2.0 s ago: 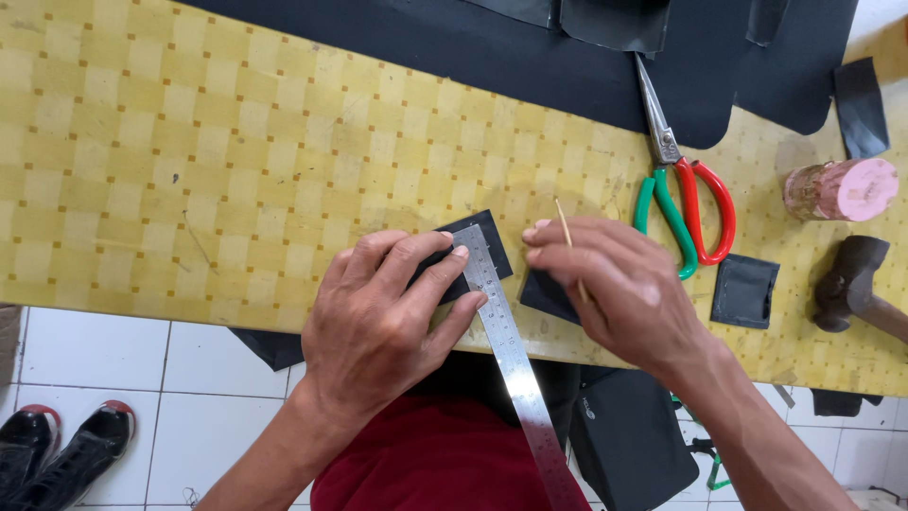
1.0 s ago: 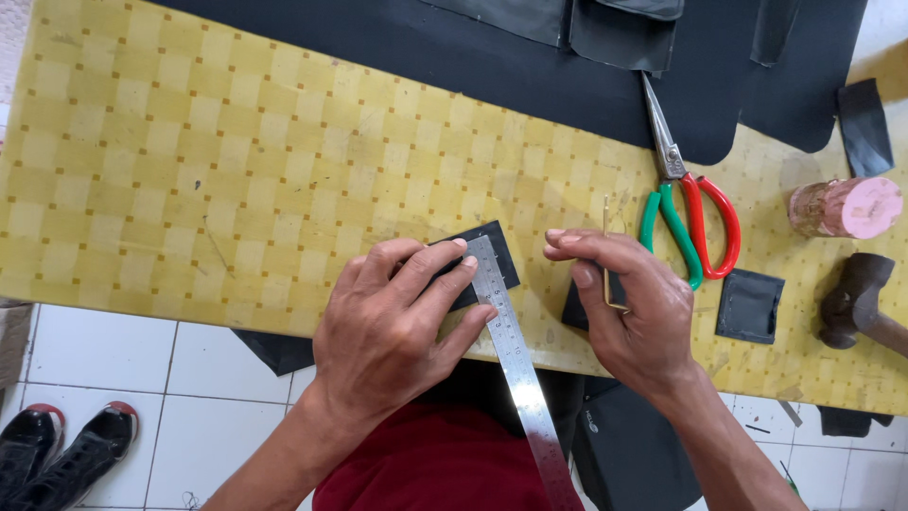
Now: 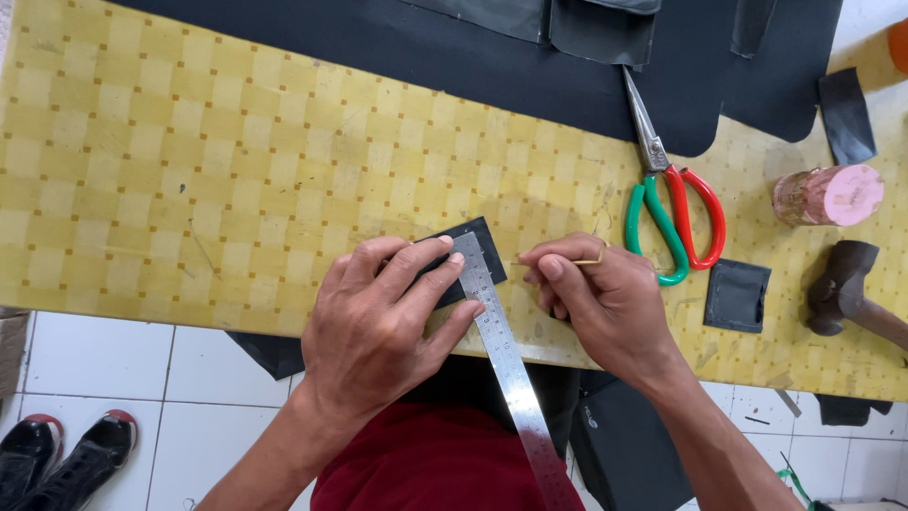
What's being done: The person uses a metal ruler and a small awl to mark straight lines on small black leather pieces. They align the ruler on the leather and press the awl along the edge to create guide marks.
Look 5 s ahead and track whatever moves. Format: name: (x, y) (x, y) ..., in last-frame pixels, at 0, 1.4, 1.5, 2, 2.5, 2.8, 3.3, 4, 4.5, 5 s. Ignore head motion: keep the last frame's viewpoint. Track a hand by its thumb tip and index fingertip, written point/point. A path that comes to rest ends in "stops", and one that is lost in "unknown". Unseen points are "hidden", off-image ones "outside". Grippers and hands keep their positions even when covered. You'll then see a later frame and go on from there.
metal ruler: (519, 387) (511, 375) (512, 375) (511, 376) (504, 375) (501, 370) (506, 373) (507, 383) (614, 373) (484, 411)
thin brass awl: (576, 261) (548, 269) (549, 269) (548, 267) (528, 216) (522, 216) (524, 215) (660, 386) hidden hidden
left hand: (479, 298)/(456, 262) (480, 292)/(457, 262) (479, 290)/(457, 261) (477, 291)/(454, 261) (474, 288)/(452, 260) (473, 286)/(452, 259) (475, 288)/(454, 259) (476, 293)/(453, 265) (398, 268)/(414, 242) (297, 323)/(294, 313)
right hand: (550, 258)/(527, 263) (517, 268)/(505, 275) (518, 265)/(506, 273) (517, 265)/(505, 272) (499, 214)/(484, 230) (492, 217)/(482, 235) (492, 216)/(484, 232) (619, 375)/(595, 359) (608, 459)/(598, 465) (498, 496)/outside

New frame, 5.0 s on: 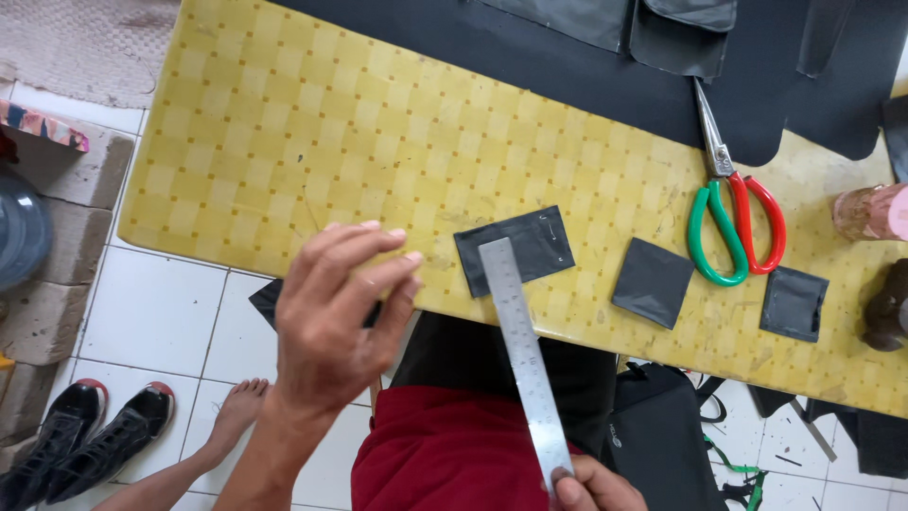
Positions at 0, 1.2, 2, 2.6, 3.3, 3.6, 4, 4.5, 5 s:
metal ruler: (536, 395) (500, 389) (500, 390) (501, 390) (497, 391) (495, 382) stops
thin brass awl: hidden hidden hidden hidden (592, 269) (526, 218) (512, 218) (514, 218) (537, 243)
left hand: (413, 271)/(414, 260) (483, 306)/(461, 266) (483, 304)/(462, 267) (483, 303)/(461, 267) (482, 305)/(462, 265) (480, 301)/(461, 262) stops
right hand: (549, 475)/(544, 495) (520, 463)/(510, 474) (523, 465)/(512, 470) (524, 463)/(517, 467) (566, 264)/(542, 251) (497, 218)/(485, 233) (486, 223)/(479, 234) (489, 222)/(482, 232) (509, 243)/(499, 257)

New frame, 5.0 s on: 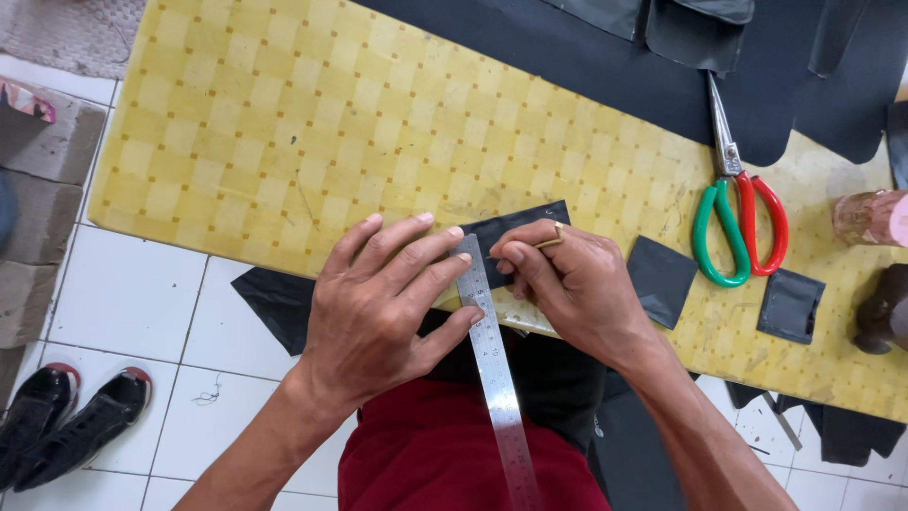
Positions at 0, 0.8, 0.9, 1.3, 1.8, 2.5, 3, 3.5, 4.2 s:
metal ruler: (499, 389) (498, 388) (497, 390) (500, 391) (498, 387) (500, 397) (472, 411) (621, 395) (680, 396)
thin brass awl: (541, 244) (535, 248) (534, 246) (542, 275) (542, 270) (567, 295) (531, 457) (605, 461) (656, 462)
rectangular black leather piece: (511, 237) (511, 237) (511, 237) (511, 237) (511, 237) (511, 237) (511, 237) (511, 237) (542, 265)
left hand: (482, 300)/(464, 261) (484, 302)/(465, 262) (482, 302)/(463, 263) (482, 301)/(463, 263) (482, 300)/(463, 263) (482, 304)/(463, 266) (473, 312)/(458, 286) (472, 280)/(444, 224) (491, 272)/(482, 227)
right hand: (512, 243)/(500, 258) (508, 250)/(497, 258) (507, 249)/(497, 257) (517, 274)/(504, 283) (515, 270)/(502, 282) (539, 294)/(521, 302) (493, 456)/(494, 450) (587, 446)/(576, 446) (640, 439)/(629, 434)

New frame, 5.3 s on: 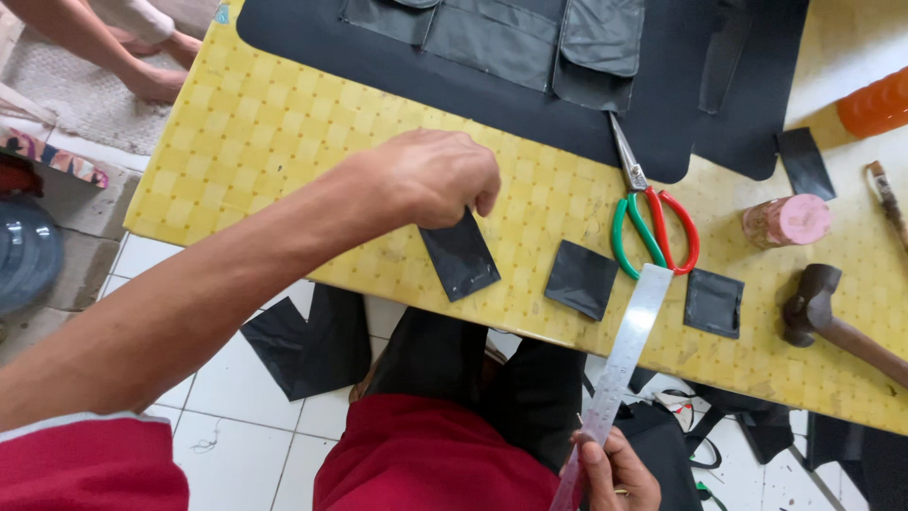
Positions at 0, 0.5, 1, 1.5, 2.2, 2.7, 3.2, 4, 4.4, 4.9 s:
metal ruler: (606, 400) (491, 375) (464, 355) (468, 353) (469, 345) (464, 340) (465, 342) (466, 347) (464, 350) (583, 356)
thin brass awl: (613, 487) (535, 459) (512, 435) (515, 432) (562, 273) (499, 214) (490, 214) (508, 284) (504, 453) (563, 402)
left hand: (446, 196)/(484, 211) (415, 214)/(424, 190) (465, 288)/(446, 217) (466, 289)/(450, 218) (464, 288)/(452, 218) (460, 287)/(449, 218) (460, 286)/(450, 217) (461, 286)/(449, 218) (458, 278)/(449, 208) (430, 248)/(445, 206)
right hand: (586, 442)/(577, 441) (495, 420)/(490, 439) (471, 401)/(462, 414) (474, 399)/(464, 412) (535, 268)/(518, 257) (478, 211)/(469, 213) (469, 216)/(465, 220) (491, 286)/(479, 282) (467, 422)/(463, 430) (575, 423)/(559, 429)

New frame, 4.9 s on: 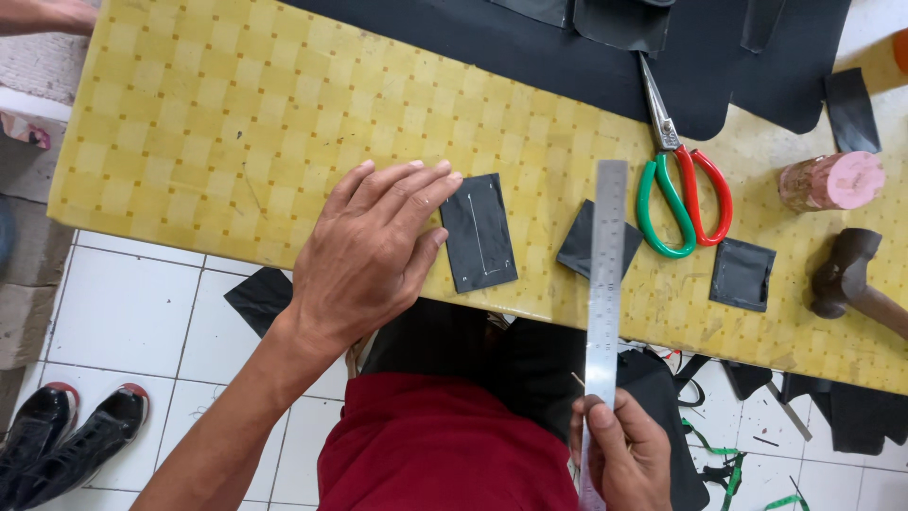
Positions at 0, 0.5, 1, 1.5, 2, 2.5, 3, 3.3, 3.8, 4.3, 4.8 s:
metal ruler: (603, 334) (518, 347) (509, 343) (507, 343) (513, 340) (507, 330) (507, 329) (507, 330) (508, 342) (506, 343) (516, 347)
thin brass awl: (580, 383) (561, 443) (548, 434) (551, 422) (615, 286) (542, 197) (543, 202) (543, 230) (542, 278) (543, 277) (545, 428)
left hand: (438, 229)/(456, 178) (485, 249)/(487, 214) (498, 267)/(485, 215) (494, 270)/(486, 217) (497, 269)/(486, 216) (494, 265)/(483, 212) (494, 265)/(483, 214) (495, 264)/(483, 213) (506, 296)/(483, 210) (490, 297)/(470, 217) (427, 240)/(418, 187)
right hand: (594, 405)/(577, 411) (526, 410)/(508, 428) (514, 410)/(497, 422) (523, 419)/(513, 399) (589, 281)/(583, 250) (518, 190)/(512, 183) (512, 192)/(502, 190) (524, 264)/(513, 257) (529, 267)/(510, 250) (519, 281)/(514, 258) (509, 413)/(504, 403)

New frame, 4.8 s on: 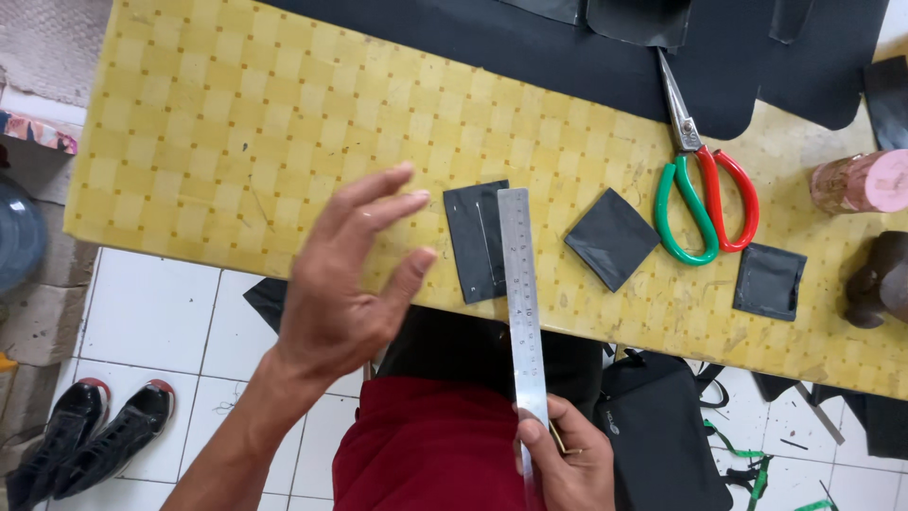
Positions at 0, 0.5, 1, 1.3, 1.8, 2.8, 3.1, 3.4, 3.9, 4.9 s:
metal ruler: (528, 355) (469, 363) (465, 356) (468, 359) (463, 355) (463, 358) (468, 362) (678, 264) (710, 143) (704, 137)
thin brass awl: (558, 439) (510, 438) (502, 411) (591, 397) (509, 228) (514, 325) (510, 400) (610, 328) (773, 211) (771, 207)
rectangular black leather piece: (481, 241) (481, 241) (481, 241) (481, 241) (481, 241) (481, 241) (481, 241) (481, 241) (492, 244) (533, 273)
square black leather piece: (611, 238) (611, 238) (611, 238) (611, 238) (611, 238) (611, 238) (611, 238) (611, 238) (611, 238) (640, 284)
left hand: (431, 256)/(422, 202) (462, 292)/(438, 217) (463, 290)/(440, 217) (465, 289)/(442, 218) (462, 286)/(440, 213) (460, 286)/(440, 217) (462, 289)/(446, 217) (460, 226)/(439, 160) (478, 218)/(479, 185) (464, 280)/(459, 246)
right hand: (521, 423)/(515, 411) (470, 421)/(466, 422) (479, 417)/(474, 404) (556, 386)/(572, 343) (494, 221)/(473, 211) (492, 319)/(473, 303) (485, 416)/(495, 390) (672, 354)/(679, 342) (732, 204)/(748, 179) (662, 253)/(655, 225)

